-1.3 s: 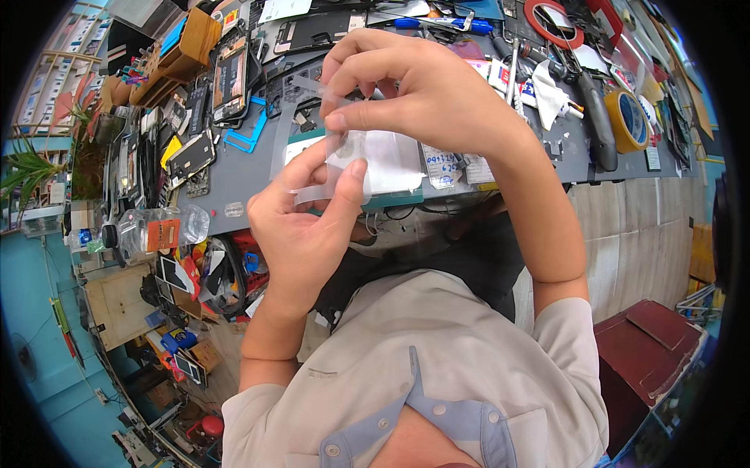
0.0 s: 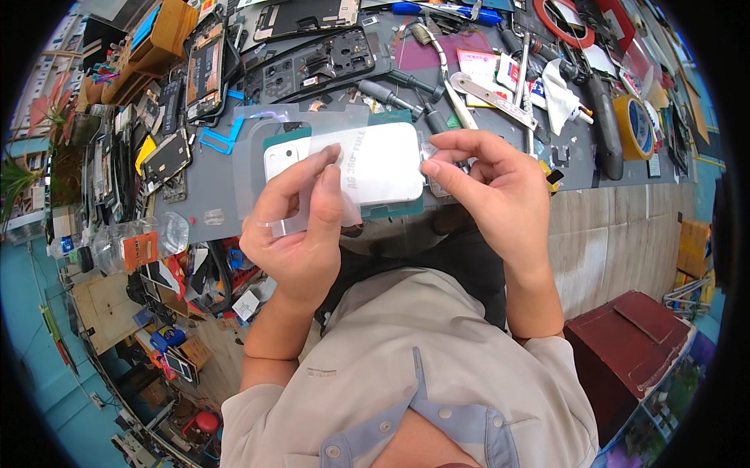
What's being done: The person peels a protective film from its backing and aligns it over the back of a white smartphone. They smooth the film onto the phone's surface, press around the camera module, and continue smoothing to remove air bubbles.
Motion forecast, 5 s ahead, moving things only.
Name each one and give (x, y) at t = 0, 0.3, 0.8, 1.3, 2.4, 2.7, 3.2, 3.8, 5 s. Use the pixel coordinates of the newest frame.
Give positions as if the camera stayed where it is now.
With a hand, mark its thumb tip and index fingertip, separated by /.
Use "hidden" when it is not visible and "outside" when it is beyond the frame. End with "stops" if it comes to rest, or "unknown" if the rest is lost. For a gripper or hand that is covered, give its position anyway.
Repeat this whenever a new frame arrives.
left hand: (323, 177)/(320, 154) (330, 176)/(324, 152) (335, 181)/(331, 154) (339, 179)/(337, 153) (332, 189)/(331, 163) (328, 183)/(328, 158) (330, 183)/(330, 155) (330, 183)/(328, 155) (326, 183)/(324, 155)

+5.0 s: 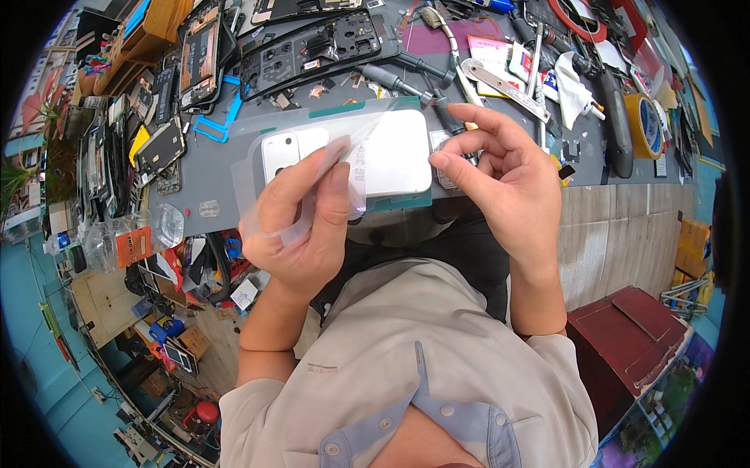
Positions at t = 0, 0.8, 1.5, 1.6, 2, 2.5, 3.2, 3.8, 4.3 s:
left hand: (328, 173)/(326, 143) (335, 173)/(324, 145) (336, 171)/(316, 134) (335, 170)/(312, 130) (338, 171)/(300, 125) (338, 173)/(295, 121) (334, 170)/(296, 113) (342, 174)/(295, 113) (299, 188)/(281, 135)

